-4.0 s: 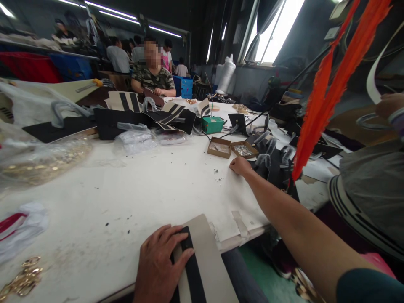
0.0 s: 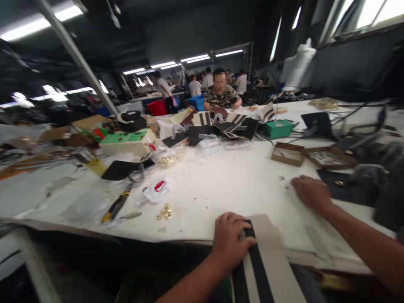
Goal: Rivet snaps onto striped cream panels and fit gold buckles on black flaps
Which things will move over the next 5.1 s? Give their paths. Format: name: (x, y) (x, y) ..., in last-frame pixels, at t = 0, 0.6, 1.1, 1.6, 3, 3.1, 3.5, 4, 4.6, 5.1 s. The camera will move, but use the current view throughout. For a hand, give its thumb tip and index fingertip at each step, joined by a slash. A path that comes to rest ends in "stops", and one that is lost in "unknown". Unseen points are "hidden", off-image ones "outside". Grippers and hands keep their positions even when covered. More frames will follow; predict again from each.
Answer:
cream striped panel with black reverse: (265, 268) (275, 298) (275, 300) (274, 299) (275, 296) stops
gray electric screwdriver: hidden outside outside outside outside (382, 241) (289, 199) (281, 200) (273, 206) (272, 204)
left hand: (255, 243)/(251, 228) (255, 235)/(253, 226) (255, 235)/(252, 225) (257, 235)/(253, 224) (257, 239)/(254, 227) (256, 237)/(254, 226) (257, 237)/(254, 225) (257, 237)/(254, 225) (252, 232)/(254, 228) (253, 232)/(253, 229)
right hand: (293, 180)/(294, 188) (269, 215)/(270, 219) (254, 229)/(253, 234) (255, 230)/(255, 231) (378, 252)/outside unknown

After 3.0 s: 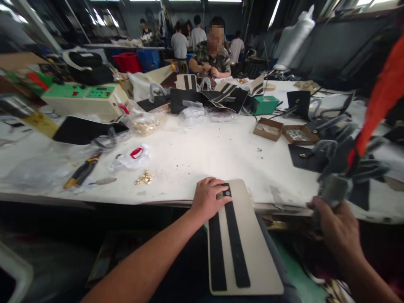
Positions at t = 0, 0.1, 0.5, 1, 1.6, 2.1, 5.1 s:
cream striped panel with black reverse: (240, 236) (240, 235) (241, 235) (240, 234) (239, 233) (239, 235) (217, 231)
gray electric screwdriver: (331, 199) (320, 192) (269, 161) (263, 164) (255, 170) (254, 169) (304, 203)
left hand: (231, 199)/(230, 189) (230, 197)/(230, 188) (231, 197)/(230, 188) (231, 197)/(230, 188) (227, 194)/(230, 190) (229, 193)/(228, 191) (185, 205)/(209, 197)

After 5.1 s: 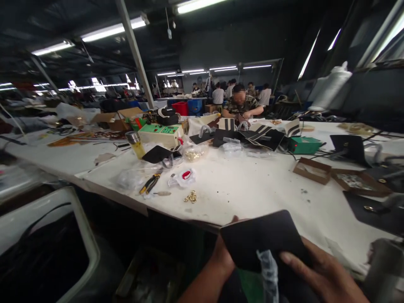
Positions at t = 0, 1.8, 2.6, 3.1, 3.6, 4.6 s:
cream striped panel with black reverse: (268, 257) (220, 255) (237, 258) (226, 247) (267, 258) (277, 261)
small gold buckle: hidden hidden hidden (233, 220) (278, 250) (300, 257)
left hand: (240, 220)/(256, 222) (210, 248)/(217, 246) (219, 250)/(226, 248) (221, 236)/(221, 230) (266, 253)/(260, 249) (271, 246)/(265, 238)
right hand: (280, 255)/(271, 246) (199, 196)/(195, 196) (201, 195)/(200, 195) (235, 218)/(234, 220) (283, 254)/(278, 249) (306, 261)/(301, 259)

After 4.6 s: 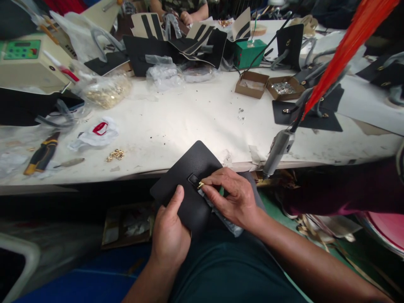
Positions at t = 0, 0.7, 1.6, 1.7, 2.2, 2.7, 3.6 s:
cream striped panel with black reverse: (191, 192) (194, 191) (199, 205) (199, 208) (197, 217) (200, 198) (200, 185)
small gold buckle: (201, 185) (204, 185) (196, 188) (196, 192) (203, 215) hidden hidden
small silver snap: hidden hidden hidden hidden hidden (205, 221) (199, 200)
left hand: (181, 184)/(184, 175) (195, 198)/(190, 187) (211, 251)/(196, 197) (205, 246)/(195, 200) (190, 209)/(153, 181) (196, 186)/(183, 167) (196, 154)/(192, 149)
right hand: (206, 186)/(201, 187) (208, 187)/(203, 187) (201, 231)/(198, 189) (208, 222)/(198, 193) (223, 227)/(201, 219) (208, 187)/(202, 187) (202, 153)/(206, 158)

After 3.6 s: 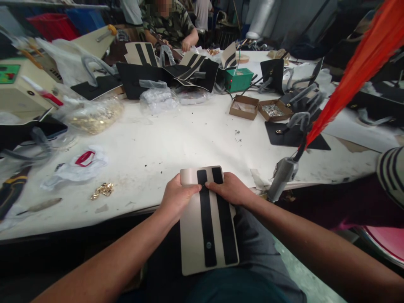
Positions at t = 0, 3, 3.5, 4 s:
cream striped panel with black reverse: (208, 223) hidden hidden (207, 187)
right hand: (207, 184)/(211, 188) (230, 106)/(232, 106) (229, 102)/(231, 103) (238, 113)/(240, 115)

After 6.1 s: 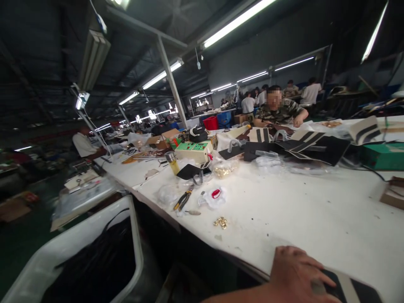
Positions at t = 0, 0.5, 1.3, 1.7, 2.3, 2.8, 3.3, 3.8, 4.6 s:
cream striped panel with black reverse: (347, 290) (351, 292) outside outside outside outside outside outside outside
left hand: outside/(338, 286) outside/(337, 285) (334, 282)/(336, 273) (337, 285)/(336, 272) (341, 290)/(336, 272) (339, 287)/(336, 271) (339, 283)/(334, 269) (340, 288)/(336, 272) (341, 292)/(336, 272)

